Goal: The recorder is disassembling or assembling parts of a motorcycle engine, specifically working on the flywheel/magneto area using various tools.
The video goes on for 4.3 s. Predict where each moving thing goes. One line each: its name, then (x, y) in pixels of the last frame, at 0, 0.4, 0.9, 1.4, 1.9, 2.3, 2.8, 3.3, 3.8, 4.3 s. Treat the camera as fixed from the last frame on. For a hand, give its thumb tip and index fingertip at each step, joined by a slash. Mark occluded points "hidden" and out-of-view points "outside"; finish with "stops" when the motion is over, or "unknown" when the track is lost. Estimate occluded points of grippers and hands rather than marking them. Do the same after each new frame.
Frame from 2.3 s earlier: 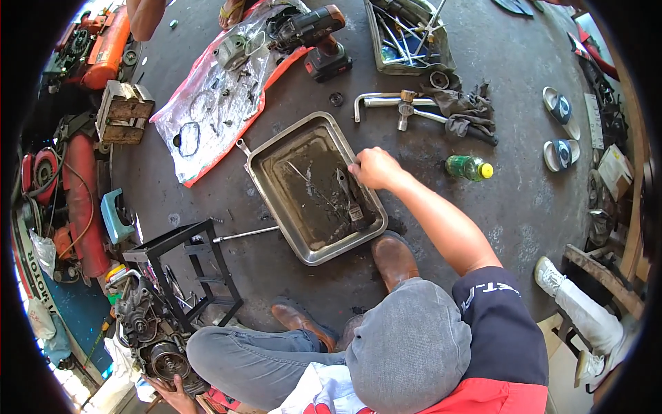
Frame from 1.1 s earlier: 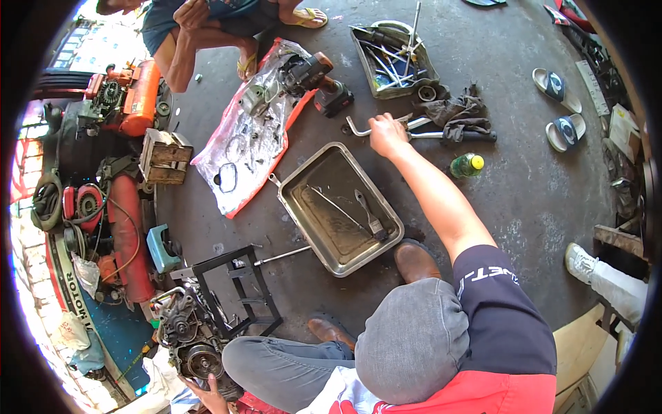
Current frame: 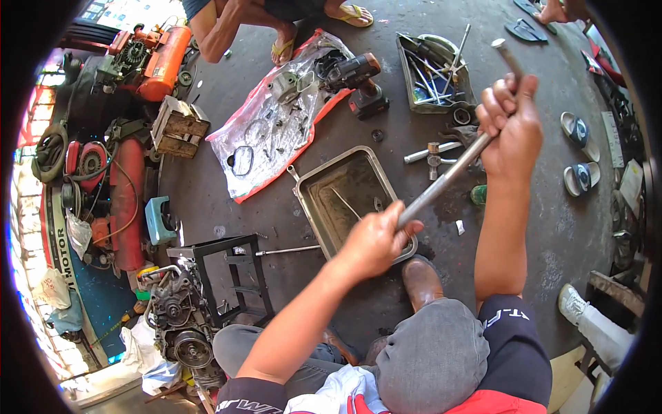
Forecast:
long L-shaped wrench handle: (460, 166) (457, 153) (452, 140) stops
small steel socket: hidden (345, 285) (315, 313) (240, 352) (213, 384) (218, 382) (207, 360) (199, 341) (198, 344) (199, 338)
cordless impact wrench: (357, 77) (357, 77) (357, 76) (324, 81) outside (230, 409) (233, 368) (222, 339) (218, 338) (225, 323)
left hand: (415, 225)/(403, 215) (356, 282)/(346, 278) (323, 314)/(311, 302) (246, 347)/(247, 332) (192, 376)/(210, 381) (196, 374)/(216, 379) (202, 351)/(213, 349) (200, 344)/(201, 337) (196, 347)/(201, 339) (199, 340)/(201, 334)
right hand: (528, 75)/(506, 85) (411, 82)/(423, 83) (360, 94)/(369, 80) (347, 101)/(348, 83) (256, 407)/(248, 385) (257, 406)/(252, 395) (263, 373)/(238, 360) (241, 340)/(220, 331) (236, 354)/(223, 345) (241, 348)/(231, 336)

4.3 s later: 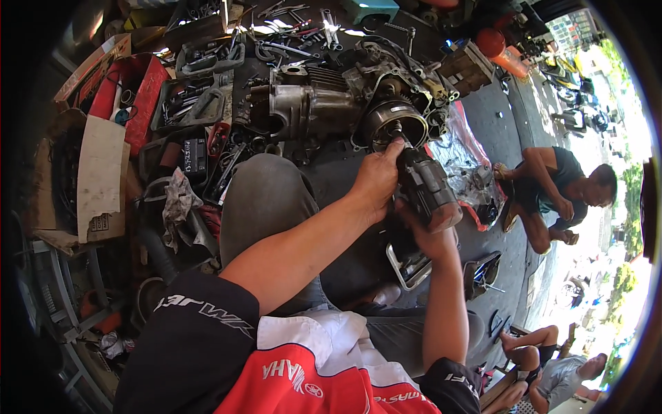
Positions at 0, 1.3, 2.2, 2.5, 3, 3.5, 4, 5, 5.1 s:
small steel socket: (398, 139) (369, 126) (393, 145) (399, 147) (402, 150) (390, 147) (384, 143) (398, 150) (398, 149)
cordless impact wrench: (427, 190) (355, 227) (355, 227) (355, 227) hidden hidden hidden hidden hidden
hammer with yellowish tip: hidden (451, 284) (501, 209) (421, 203) (429, 209) (397, 197) (398, 187) (420, 201) (417, 199)
left hand: (401, 140)/(415, 152) (370, 117)/(376, 126) (389, 133)/(399, 145) (393, 136)/(404, 148) (395, 140)/(406, 153) (382, 141)/(396, 149) (374, 141)/(390, 148) (389, 151)/(404, 157) (389, 150)/(404, 156)
right hand: (400, 206)/(405, 189) (442, 283)/(444, 286) (484, 220)/(474, 219) (405, 211)/(384, 212) (410, 213)/(391, 214) (374, 208)/(374, 204) (375, 203)/(371, 198) (397, 212)/(377, 207) (401, 211)/(378, 208)

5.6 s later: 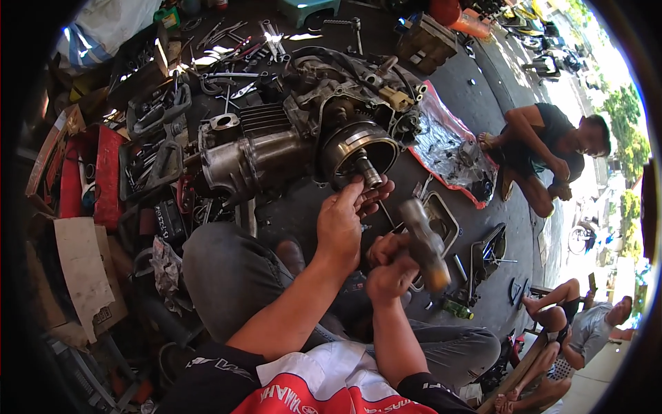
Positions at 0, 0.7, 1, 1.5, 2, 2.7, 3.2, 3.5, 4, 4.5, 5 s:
hammer with yellowish tip: (425, 244) (400, 214) (401, 216) (400, 215) (427, 260) (426, 240) (419, 230) (443, 254) (444, 294) (462, 293) (455, 294)
left hand: (356, 178)/(378, 177) (356, 179)/(377, 178) (358, 178)/(379, 176) (354, 172)/(379, 172) (350, 165)/(374, 171) (348, 159)/(366, 163) (347, 160)/(364, 162) (344, 162)/(360, 161) (347, 161)/(367, 162) stops
right hand: (405, 247)/(376, 245) (394, 239)/(376, 237) (389, 235)/(374, 236) (391, 232)/(371, 230) (377, 248)/(365, 250) (381, 228)/(370, 228) (368, 217)/(360, 210) (371, 226)/(362, 221) (352, 259)/(350, 261) (358, 258)/(360, 254) (350, 260)/(358, 250)

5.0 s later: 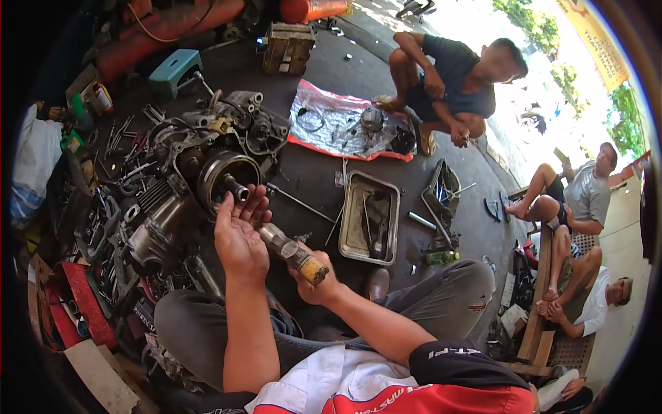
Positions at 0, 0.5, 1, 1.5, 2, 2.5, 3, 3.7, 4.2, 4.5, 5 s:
cordless impact wrench: hidden hidden (301, 258) (301, 258) (301, 258) (301, 258) (301, 258) (306, 253) (382, 250) (356, 260) (277, 243)
hammer with yellowish tip: (293, 254) (293, 242) (321, 214) (323, 231) (301, 248) (315, 218) (323, 185) stops
left hand: (226, 195)/(248, 189) (231, 194)/(251, 187) (228, 194)/(251, 186) (229, 193)/(248, 189) (233, 189)/(252, 181) (263, 208)/(274, 204) (273, 219)/(280, 214) (277, 212)/(281, 207) (305, 215)/(310, 213) (297, 219)/(308, 220) (236, 202)/(258, 194)
right hand: (286, 271)/(287, 260) (282, 254)/(279, 251) (310, 234)/(301, 234) (318, 242)/(317, 254) (300, 259)/(305, 271) (320, 240)/(322, 223) (315, 213)/(323, 198) (305, 272)/(318, 250) (350, 260)/(347, 244) (326, 272)/(327, 248) (286, 245)/(288, 229)

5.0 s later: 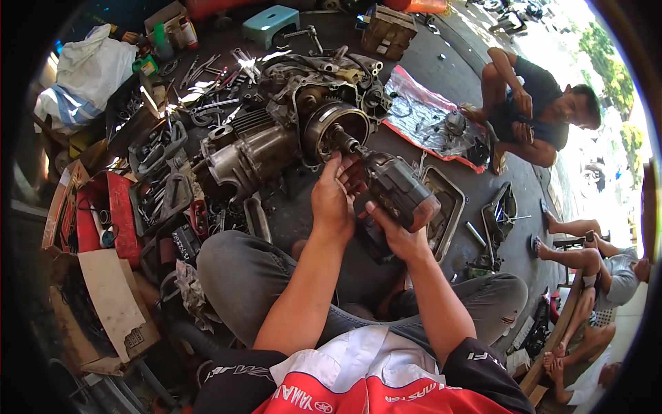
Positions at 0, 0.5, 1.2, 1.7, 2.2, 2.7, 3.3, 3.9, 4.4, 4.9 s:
cordless impact wrench: (399, 194) (427, 175) (409, 178) (403, 163) (419, 136) (389, 125) (386, 117) (414, 124) (414, 125) (405, 138)
left hand: (334, 153)/(355, 154) (321, 150)/(338, 143) (323, 170)/(319, 144) (306, 172)/(354, 107) (322, 165)/(367, 114) (342, 149)/(363, 113) (336, 145)/(365, 112) (345, 153)/(377, 117) (349, 155)/(378, 118) (352, 148)/(377, 120)
right hand: (368, 209)/(374, 196) (398, 186)/(389, 193) (361, 210)/(364, 176) (383, 213)/(367, 180) (398, 212)/(393, 189) (408, 206)/(398, 186) (396, 204)/(391, 186) (387, 207)/(386, 189) (392, 206)/(387, 191) (386, 213)/(381, 195)

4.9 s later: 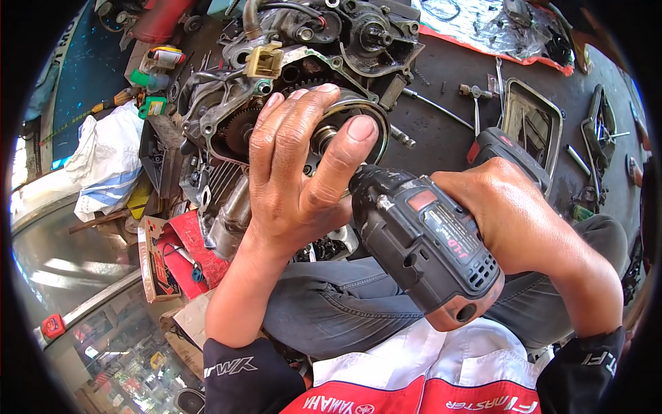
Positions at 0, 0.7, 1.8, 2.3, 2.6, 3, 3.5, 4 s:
small steel socket: (355, 163) (353, 162) hidden (351, 161) (349, 159) (346, 159) (343, 156) (333, 137)
cordless impact wrench: (426, 244) (425, 239) (431, 235) stops
left hand: (369, 157)/(378, 117) (368, 161)/(373, 119) (371, 159)/(375, 121) (358, 145)/(345, 136) (354, 144)/(343, 136) (360, 143)/(336, 137) (366, 141)/(332, 138) (365, 145)/(348, 143)
right hand: (452, 241)/(442, 210) (463, 221)/(458, 196) (434, 254)/(433, 219) (437, 251)/(435, 217) (438, 251)/(431, 216) (436, 251)/(430, 219) (433, 254)/(424, 214) (436, 256)/(424, 213)

